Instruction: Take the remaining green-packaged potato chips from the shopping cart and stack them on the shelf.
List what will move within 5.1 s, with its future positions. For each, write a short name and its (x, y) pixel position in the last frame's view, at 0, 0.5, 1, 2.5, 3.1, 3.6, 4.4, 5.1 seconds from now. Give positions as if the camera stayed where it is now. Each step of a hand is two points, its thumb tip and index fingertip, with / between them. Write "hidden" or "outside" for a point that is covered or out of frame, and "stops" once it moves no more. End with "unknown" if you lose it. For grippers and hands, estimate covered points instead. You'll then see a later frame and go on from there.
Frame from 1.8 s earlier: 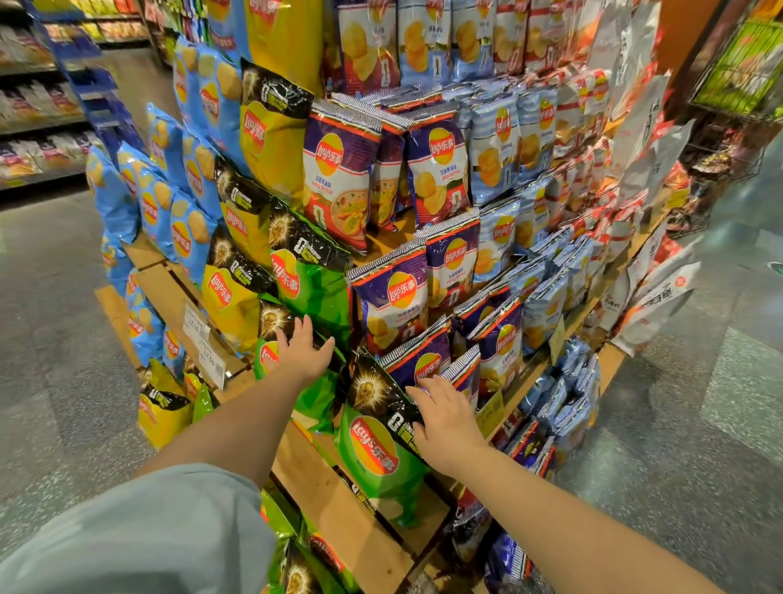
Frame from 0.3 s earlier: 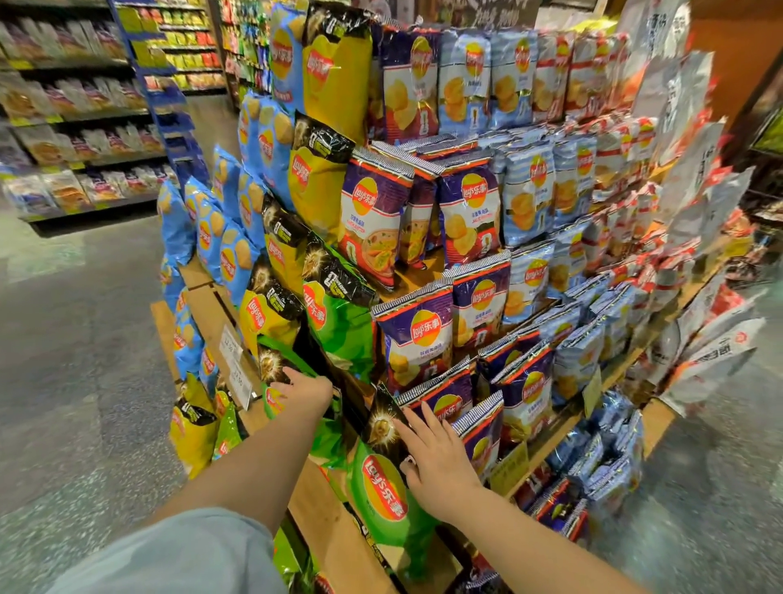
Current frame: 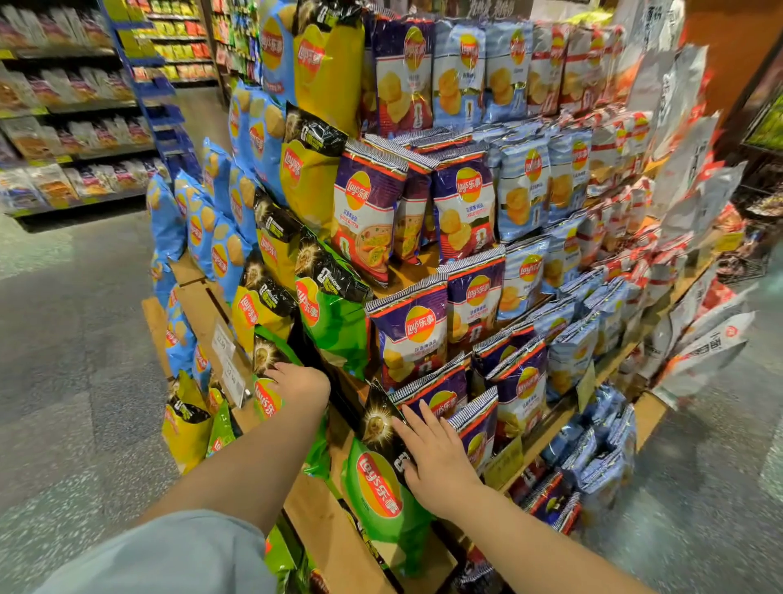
green Lay's chip bag: (288, 398) (306, 390) (297, 381) (304, 381) stops
green Lay's chip bag: (387, 485) (386, 484) (385, 483) (397, 462) stops
left hand: (298, 372)/(271, 365) (323, 377)/(300, 359) (319, 380)/(297, 348) (203, 593)/(138, 552) unknown
right hand: (401, 446)/(394, 403) (409, 454)/(399, 410) (405, 460)/(390, 416) outside/(286, 559) unknown

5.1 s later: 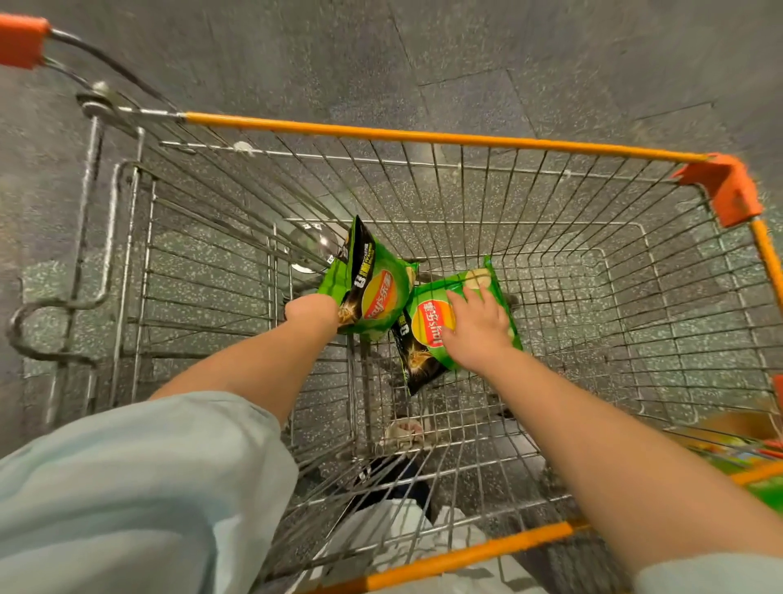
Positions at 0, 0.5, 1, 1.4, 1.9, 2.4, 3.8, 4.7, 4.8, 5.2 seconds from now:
green Lay's chip bag: (371, 285) (376, 286) (390, 355) (680, 443) outside outside outside outside outside outside
left hand: (314, 325)/(317, 322) (329, 321)/(329, 309) (351, 319)/(352, 302) (768, 396)/(757, 340) unknown
right hand: (443, 324)/(451, 283) (465, 338)/(475, 292) (619, 371)/(640, 294) outside unknown

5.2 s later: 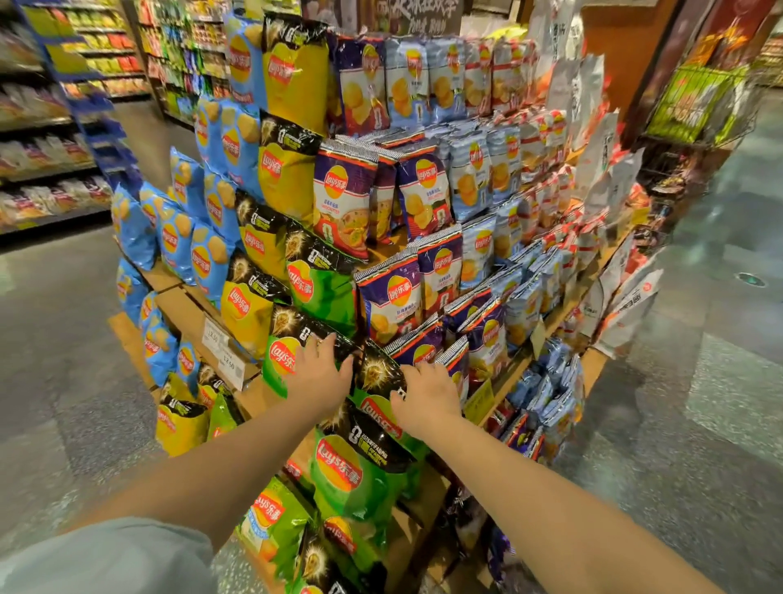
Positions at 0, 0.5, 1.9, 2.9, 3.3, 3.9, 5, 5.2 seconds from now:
left hand: (349, 354)/(329, 331) (335, 364)/(299, 333) unknown
right hand: (392, 384)/(405, 358) (392, 376)/(392, 341) unknown

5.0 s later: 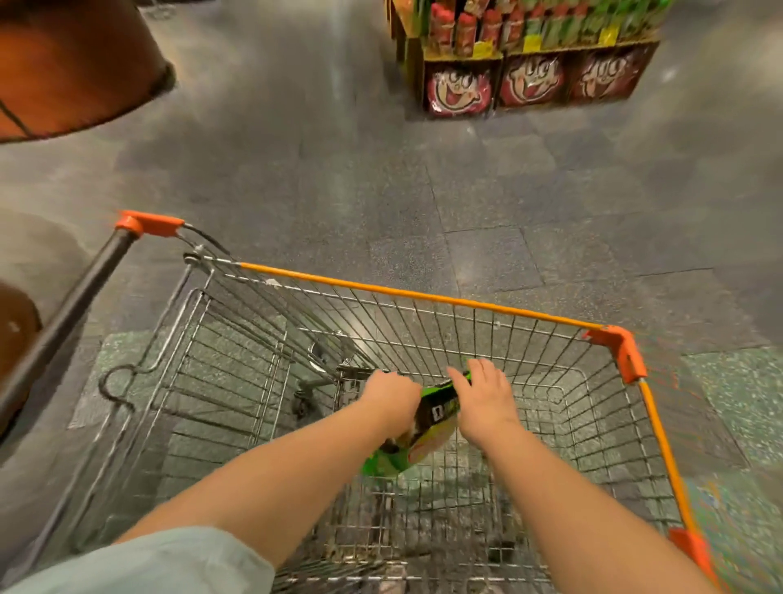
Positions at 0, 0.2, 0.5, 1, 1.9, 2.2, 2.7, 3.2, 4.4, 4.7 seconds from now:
green Lay's chip bag: (416, 431) (424, 432) (432, 404) (561, 390) outside outside outside outside outside outside
left hand: (403, 404)/(405, 392) (406, 386)/(410, 372) (428, 336)/(438, 328) (545, 301)/(558, 299) outside unknown
right hand: (461, 398)/(450, 355) (464, 386)/(459, 363) (531, 384)/(527, 376) (737, 383)/(724, 380) unknown

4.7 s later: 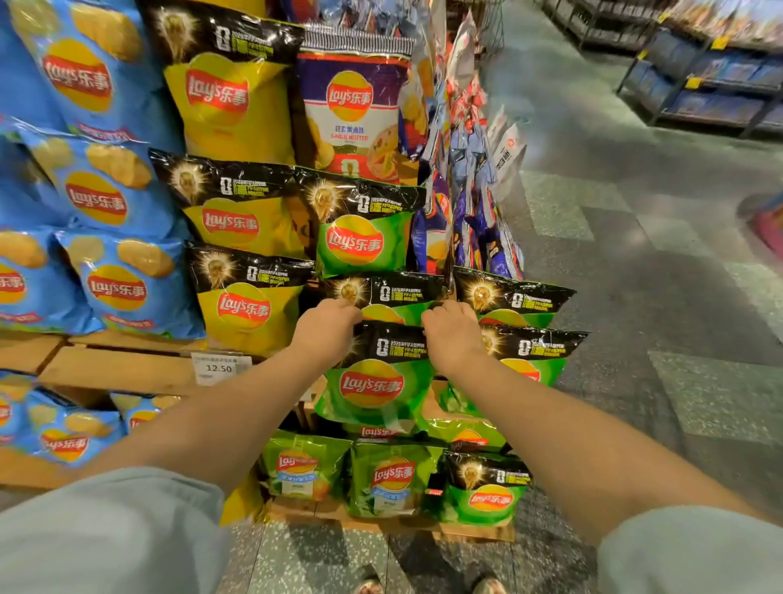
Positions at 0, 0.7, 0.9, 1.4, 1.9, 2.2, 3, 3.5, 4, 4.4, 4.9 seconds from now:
green Lay's chip bag: (374, 376) (379, 376) (378, 373) (381, 375) (383, 372) (383, 372) (383, 368) stops
left hand: (345, 321)/(359, 309) (366, 399)/(349, 335) (369, 375)/(329, 315) (375, 376)/(312, 336) (377, 373)/(330, 372) (377, 374)/(323, 366) (382, 367)/(348, 370) (387, 370)/(325, 356) (391, 345)/(334, 346) (388, 353)/(327, 347) (383, 355)/(311, 349)
right hand: (435, 329)/(426, 318) (432, 324)/(426, 318) (428, 321)/(421, 313) (431, 326)/(431, 313) (410, 375)/(436, 349) (400, 408)/(435, 373) (391, 393)/(427, 357) (400, 391)/(438, 362) (450, 388)/(479, 399) (486, 400)/(521, 363) (450, 401)/(492, 369)

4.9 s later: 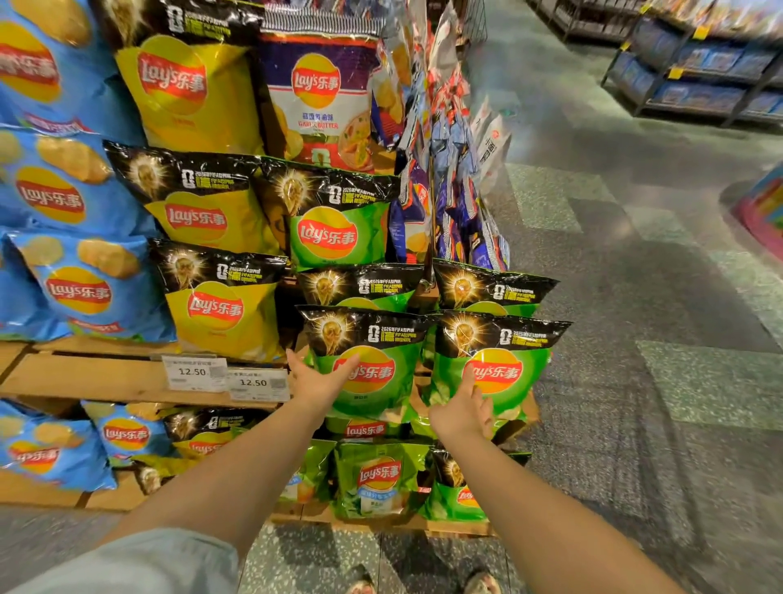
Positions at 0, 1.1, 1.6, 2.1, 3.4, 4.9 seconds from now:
green Lay's chip bag: (493, 363) (505, 382) (505, 382) hidden hidden hidden
left hand: (361, 352)/(286, 349) (364, 455)/(323, 326) outside unknown
right hand: (430, 397)/(474, 363) (389, 474)/(434, 372) outside unknown

